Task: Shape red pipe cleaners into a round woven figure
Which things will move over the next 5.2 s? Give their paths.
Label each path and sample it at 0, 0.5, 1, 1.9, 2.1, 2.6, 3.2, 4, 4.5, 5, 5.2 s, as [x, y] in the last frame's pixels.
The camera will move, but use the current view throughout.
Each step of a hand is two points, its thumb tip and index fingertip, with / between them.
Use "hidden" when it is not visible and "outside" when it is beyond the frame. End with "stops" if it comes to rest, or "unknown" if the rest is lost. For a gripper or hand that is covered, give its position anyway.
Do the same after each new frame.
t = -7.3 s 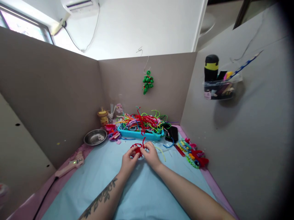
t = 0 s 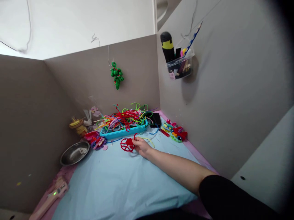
right hand: [132, 142]/[133, 141] [132, 141]/[133, 141] [131, 142]/[133, 142] [131, 142]/[133, 145] [130, 143]/[131, 144] [137, 136]/[136, 135] [133, 142]/[130, 142] [131, 145]/[130, 146] [127, 154]/[128, 146] [128, 151]/[127, 150] [129, 150]/[127, 150]

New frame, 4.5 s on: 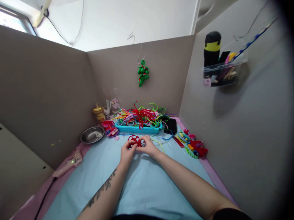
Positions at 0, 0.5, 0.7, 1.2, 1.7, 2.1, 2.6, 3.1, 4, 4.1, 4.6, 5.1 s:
right hand: [137, 149]/[139, 142] [138, 146]/[137, 145] [139, 146]/[137, 145] [141, 144]/[138, 141] [140, 145]/[137, 141] [139, 147]/[136, 139] [139, 145]/[138, 148] [142, 141]/[140, 142] [140, 142]/[140, 145] [142, 139]/[140, 142] [139, 146]/[137, 147] [143, 141]/[140, 139]

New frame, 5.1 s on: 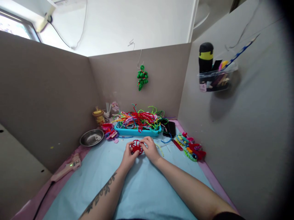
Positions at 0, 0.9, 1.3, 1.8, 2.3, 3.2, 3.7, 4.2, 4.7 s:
left hand: [139, 150]/[135, 143] [135, 148]/[132, 141] [134, 147]/[129, 141] [134, 148]/[132, 140] [135, 148]/[133, 141] [139, 151]/[138, 145] [139, 151]/[138, 145] [140, 152]/[137, 147] [136, 148]/[132, 144]
right hand: [142, 144]/[139, 142] [139, 147]/[139, 150] [142, 143]/[141, 145] [141, 144]/[140, 146] [141, 145]/[141, 145] [142, 141]/[142, 144] [142, 142]/[141, 145] [141, 143]/[141, 145] [141, 145]/[137, 144]

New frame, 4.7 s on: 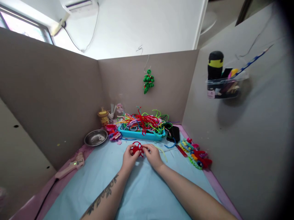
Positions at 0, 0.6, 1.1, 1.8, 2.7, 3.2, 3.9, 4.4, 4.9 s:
left hand: [139, 151]/[136, 147] [140, 151]/[137, 146] [140, 151]/[137, 146] [142, 154]/[141, 147] [138, 150]/[135, 144] [142, 155]/[140, 148] [138, 150]/[137, 150] [142, 153]/[136, 144] [143, 158]/[137, 143]
right hand: [144, 148]/[141, 147] [144, 151]/[141, 148] [143, 151]/[139, 149] [145, 151]/[142, 154] [142, 152]/[139, 153] [144, 150]/[141, 151] [147, 146]/[145, 148] [144, 149]/[142, 150] [146, 147]/[145, 149]

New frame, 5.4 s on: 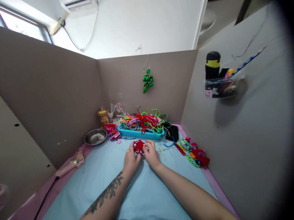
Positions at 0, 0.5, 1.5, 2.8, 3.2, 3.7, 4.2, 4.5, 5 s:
left hand: [139, 153]/[135, 141] [134, 149]/[134, 144] [139, 151]/[140, 149] [136, 148]/[132, 143] [138, 150]/[134, 144] [139, 151]/[136, 146] [140, 151]/[137, 146] [138, 149]/[136, 144] [138, 149]/[138, 145]
right hand: [145, 146]/[143, 147] [146, 145]/[144, 146] [143, 147]/[141, 148] stops

